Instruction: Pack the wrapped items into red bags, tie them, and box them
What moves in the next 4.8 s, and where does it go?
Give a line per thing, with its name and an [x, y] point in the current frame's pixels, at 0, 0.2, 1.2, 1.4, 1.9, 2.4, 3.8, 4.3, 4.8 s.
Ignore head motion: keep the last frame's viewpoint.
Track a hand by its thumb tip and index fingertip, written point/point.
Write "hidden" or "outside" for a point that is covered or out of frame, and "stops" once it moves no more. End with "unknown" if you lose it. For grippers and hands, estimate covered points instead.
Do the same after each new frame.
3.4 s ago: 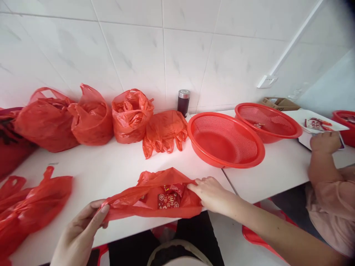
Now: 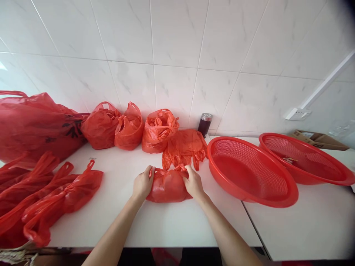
red plastic bag with red packets: [168, 186] [169, 186] [151, 191] [150, 193] [158, 197] [90, 193] outside outside outside
left hand: [154, 170]/[154, 175] [156, 170]/[155, 176] [128, 171]/[128, 176] [125, 172]/[124, 179] [151, 186]/[157, 182] [94, 183]/[85, 179] outside unknown
right hand: [183, 176]/[181, 172] [186, 177]/[182, 171] [173, 182]/[180, 192] [176, 181]/[179, 190] [182, 177]/[184, 181] [182, 179]/[182, 179] unknown

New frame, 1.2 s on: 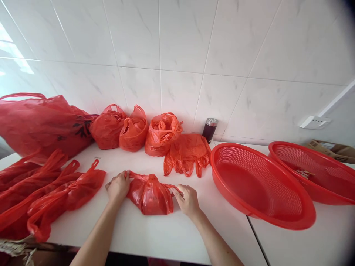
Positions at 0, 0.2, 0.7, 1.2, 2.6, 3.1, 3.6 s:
red plastic bag with red packets: [151, 195] [149, 196] [157, 202] [91, 192] outside outside outside
left hand: [130, 172]/[130, 177] [126, 173]/[126, 180] [150, 189]/[157, 186] [95, 182]/[88, 178] outside unknown
right hand: [173, 188]/[180, 199] [176, 186]/[178, 196] [182, 183]/[184, 187] [182, 185]/[182, 185] unknown

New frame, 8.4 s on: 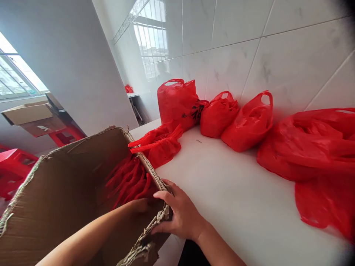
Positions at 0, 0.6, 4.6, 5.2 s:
tied red plastic bag: [162, 151] [162, 151] hidden [147, 207]

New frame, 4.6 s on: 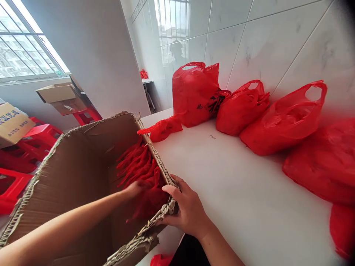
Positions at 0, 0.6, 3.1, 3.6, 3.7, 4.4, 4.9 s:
tied red plastic bag: [164, 129] [167, 127] hidden [151, 198] [149, 199] hidden hidden
right hand: [157, 225]/[162, 189] [156, 226]/[162, 188] [161, 216]/[163, 187] [160, 216]/[162, 185] [159, 217]/[163, 183] [182, 194]/[188, 179] outside

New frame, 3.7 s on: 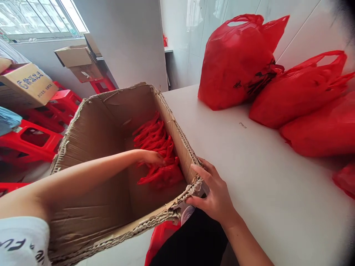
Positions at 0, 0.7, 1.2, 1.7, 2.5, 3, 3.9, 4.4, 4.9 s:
left hand: [168, 165]/[166, 168] [223, 156]/[217, 149] outside outside unknown
right hand: [185, 198]/[191, 165] [211, 181]/[217, 167] unknown

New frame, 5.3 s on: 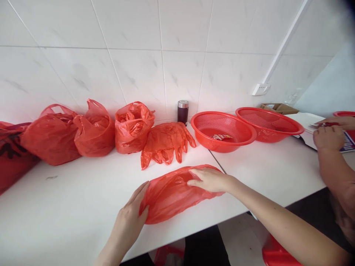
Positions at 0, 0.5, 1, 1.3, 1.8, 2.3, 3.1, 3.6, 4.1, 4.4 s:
red plastic bag: [176, 194] [179, 199] [178, 206] [176, 203] [178, 205] [186, 192] [179, 183] [179, 183] [179, 183] [177, 188]
red and white wrapped packets: [220, 137] [220, 137] [220, 137] [215, 152] [222, 141] [173, 183] [182, 176] [182, 176] [182, 176] hidden
red and gold wrapped packet: hidden hidden hidden hidden [233, 156] [233, 156] [233, 156] [223, 146] [213, 135] [180, 173]
left hand: [142, 205]/[149, 183] [146, 202]/[146, 181] [145, 200]/[144, 186] [143, 199]/[141, 186] [144, 200]/[141, 185] [164, 198]/[152, 179] [157, 200]/[138, 179] [156, 204]/[139, 184] [147, 204]/[133, 189] [153, 199]/[153, 196]
right hand: [191, 188]/[190, 176] [196, 196]/[180, 174] [217, 146]/[214, 141] [223, 164]/[212, 144] [222, 150]/[219, 141] [172, 196]/[167, 179] [206, 145]/[203, 135] unknown

